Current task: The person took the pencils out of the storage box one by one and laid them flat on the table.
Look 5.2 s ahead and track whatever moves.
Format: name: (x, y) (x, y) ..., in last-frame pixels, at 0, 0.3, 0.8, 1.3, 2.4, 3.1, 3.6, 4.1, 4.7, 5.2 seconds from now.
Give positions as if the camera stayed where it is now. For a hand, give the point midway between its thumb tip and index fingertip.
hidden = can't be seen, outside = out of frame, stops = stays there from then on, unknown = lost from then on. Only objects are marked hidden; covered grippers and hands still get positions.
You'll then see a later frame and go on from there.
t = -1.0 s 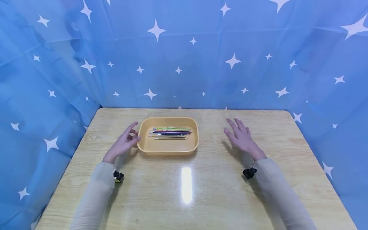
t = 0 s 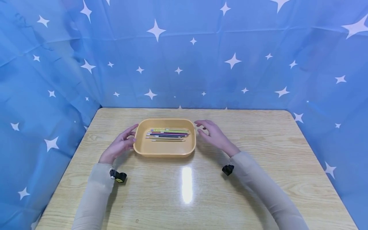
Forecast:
gray-brown pencil: (168, 141) (168, 141) (168, 141) (168, 141) (167, 140) (167, 142) (167, 137) (167, 134) (169, 129) (183, 126)
right hand: (201, 126) (195, 129) (183, 135) (176, 139) (169, 144) (169, 144) (167, 140) (167, 136) (171, 131) (186, 127)

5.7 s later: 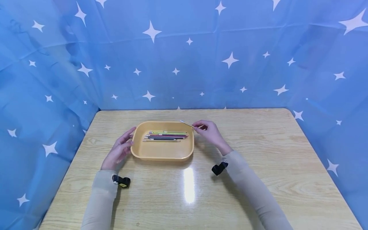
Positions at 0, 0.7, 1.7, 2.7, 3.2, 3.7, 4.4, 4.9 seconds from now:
gray-brown pencil: (194, 127) (212, 133) (242, 135) (254, 140) stops
right hand: (198, 127) (216, 132) (247, 133) (259, 138) (258, 139) (257, 135) (225, 138) (218, 139)

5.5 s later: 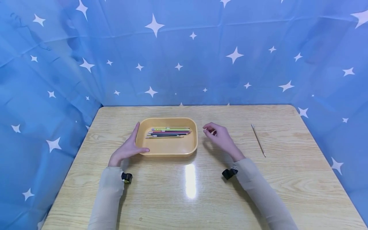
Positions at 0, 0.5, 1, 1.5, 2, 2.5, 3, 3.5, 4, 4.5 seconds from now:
right hand: (209, 130) (196, 127) (185, 126) (180, 126) (175, 127) (175, 131) (177, 132) (178, 134) (178, 132) (176, 129)

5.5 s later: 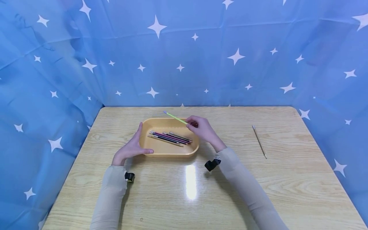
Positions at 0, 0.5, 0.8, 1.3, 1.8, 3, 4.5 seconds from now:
yellow-green pencil: (182, 121) (196, 122) (204, 124) (223, 129) (236, 131) (255, 139) (256, 142)
right hand: (190, 124) (204, 125) (212, 127) (229, 131) (243, 135) (263, 140) (263, 142)

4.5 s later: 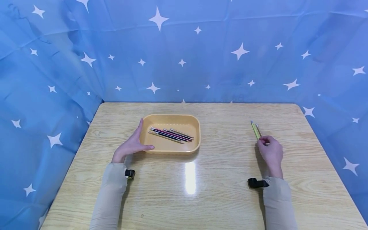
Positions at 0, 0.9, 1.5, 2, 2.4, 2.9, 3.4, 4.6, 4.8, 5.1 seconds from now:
right hand: (265, 140) (232, 138) (210, 140) (205, 134) (198, 131) (191, 130) (188, 130) (181, 132) stops

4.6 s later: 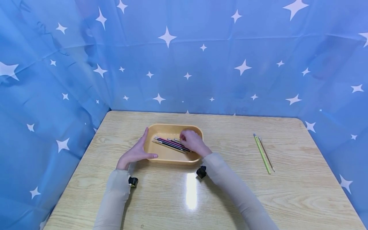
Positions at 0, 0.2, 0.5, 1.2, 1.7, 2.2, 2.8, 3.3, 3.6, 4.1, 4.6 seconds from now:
short gray pencil: (183, 143) (182, 143) (183, 143) (182, 141) (181, 139) (182, 135) (183, 133) (191, 134) (196, 133) (208, 135) (221, 143)
right hand: (185, 140) (185, 141) (185, 141) (183, 139) (181, 136) (182, 133) (184, 131) (192, 131) (198, 131) (209, 133) (224, 140)

